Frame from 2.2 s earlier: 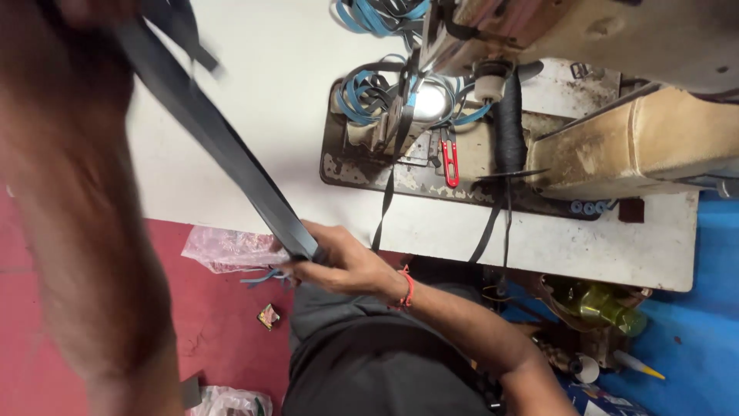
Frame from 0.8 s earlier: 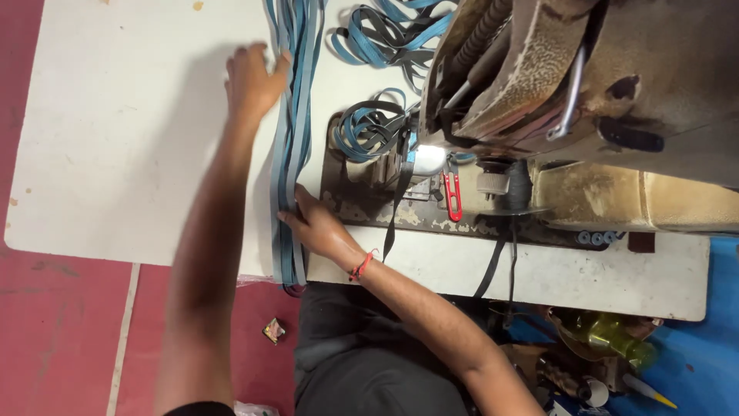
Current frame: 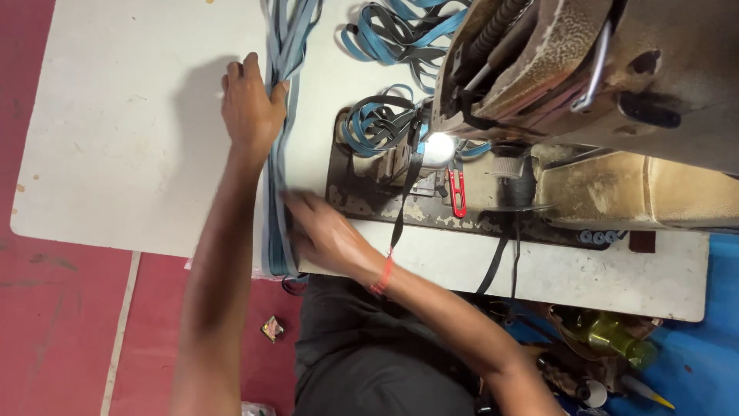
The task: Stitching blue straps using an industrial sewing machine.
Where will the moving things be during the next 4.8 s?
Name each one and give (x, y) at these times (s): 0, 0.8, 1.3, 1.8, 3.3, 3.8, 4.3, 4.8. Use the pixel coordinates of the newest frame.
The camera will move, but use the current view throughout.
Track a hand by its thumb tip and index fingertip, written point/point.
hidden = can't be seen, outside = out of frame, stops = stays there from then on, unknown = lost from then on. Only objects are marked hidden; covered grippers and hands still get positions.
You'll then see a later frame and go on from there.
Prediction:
bundle of blue straps: (284, 121) (293, 136) stops
blue strap: hidden hidden hidden (297, 83) (400, 189) (416, 200) (415, 195) (424, 164)
black strap: (398, 225) (399, 228) (401, 225) (404, 205) (395, 223) (394, 262) (389, 267) (397, 290)
left hand: (280, 86)/(260, 66) (301, 79)/(293, 87) (300, 74)/(296, 78) (285, 59)/(304, 65) (406, 187)/(411, 191) (419, 173)/(428, 196) (418, 166)/(426, 190) (418, 182)/(416, 158)
right hand: (296, 231)/(286, 187) (392, 277)/(385, 255) (395, 272)/(387, 252) (390, 245)/(386, 224) (443, 211)/(434, 198) (420, 183)/(407, 184) (417, 182)/(404, 192) (420, 182)/(408, 174)

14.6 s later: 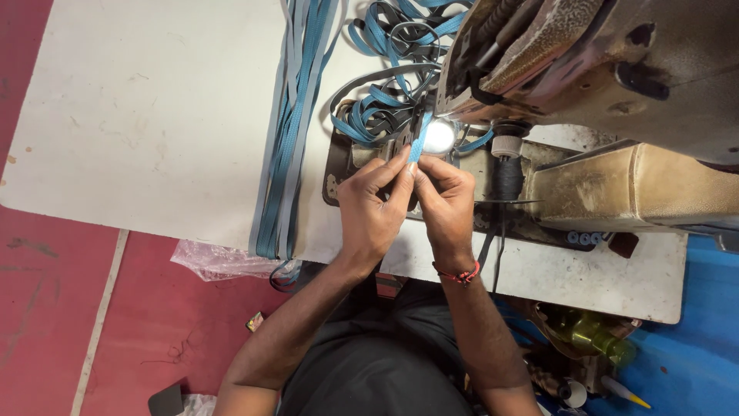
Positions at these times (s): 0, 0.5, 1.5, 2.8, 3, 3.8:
blue strap: (416, 153) (415, 153) (423, 129) (425, 116) stops
black strap: (378, 268) (379, 267) (382, 265) (387, 235) (386, 238) (402, 204)
left hand: (411, 170)/(408, 144) (411, 169)/(410, 144) (414, 147)/(412, 149) (312, 109)/(304, 105) (310, 92)/(305, 93) (260, 6)/outside
right hand: (412, 168)/(402, 158) (412, 168)/(401, 158) (415, 166)/(404, 152) (388, 204)/(388, 185) (385, 204)/(383, 186) (367, 297)/(363, 293)

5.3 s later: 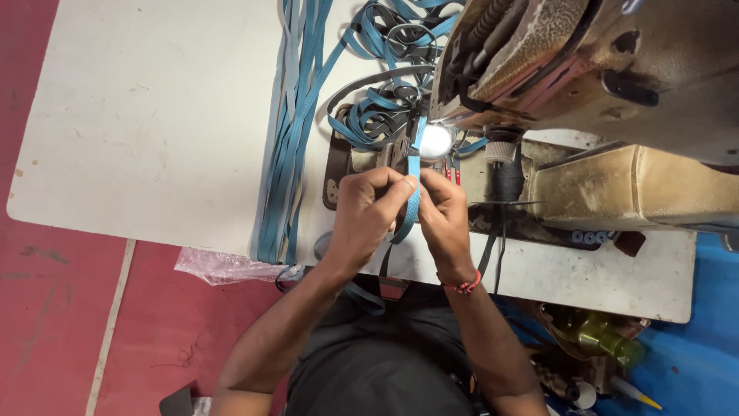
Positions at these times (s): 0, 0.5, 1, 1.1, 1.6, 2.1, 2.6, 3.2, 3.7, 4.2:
blue strap: (412, 196) (406, 191) (412, 153) stops
black strap: (387, 257) (392, 237) (394, 233) (397, 236) (397, 241) (391, 248) (383, 263) (381, 267) (383, 267) hidden
left hand: (410, 180)/(414, 196) (406, 167)/(405, 190) (411, 159)/(401, 174) (413, 162)/(401, 169) (410, 172)/(406, 149) (407, 176)/(407, 147) stops
right hand: (412, 181)/(401, 180) (407, 178)/(392, 176) (411, 178)/(399, 169) stops

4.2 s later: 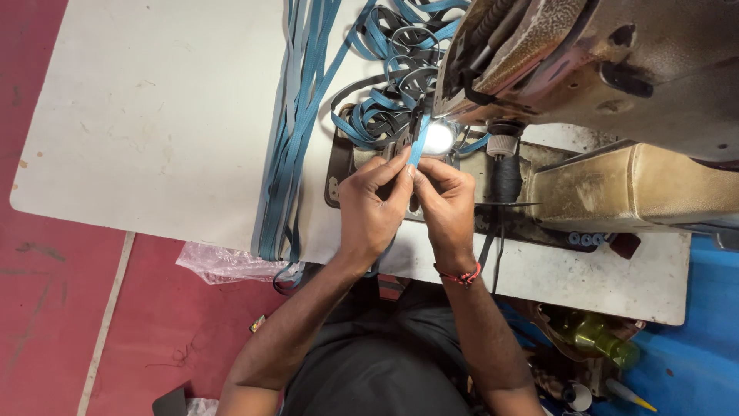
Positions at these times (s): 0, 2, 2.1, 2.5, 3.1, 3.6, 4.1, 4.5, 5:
bundle of blue straps: (292, 129) (292, 129) (292, 129) (292, 129) (292, 129) (292, 129) (293, 100) (284, 62) (293, 89)
black strap: hidden hidden (383, 262) (383, 262) (386, 262) (389, 230) (391, 216) (394, 213) (398, 213)
left hand: (408, 172)/(411, 145) (410, 169)/(412, 145) (409, 169)/(411, 146) (409, 168)/(411, 146) (408, 170)/(410, 147) (357, 164)/(348, 136) (309, 123)/(289, 93) (311, 44)/(296, 18) (308, 63)/(299, 43)

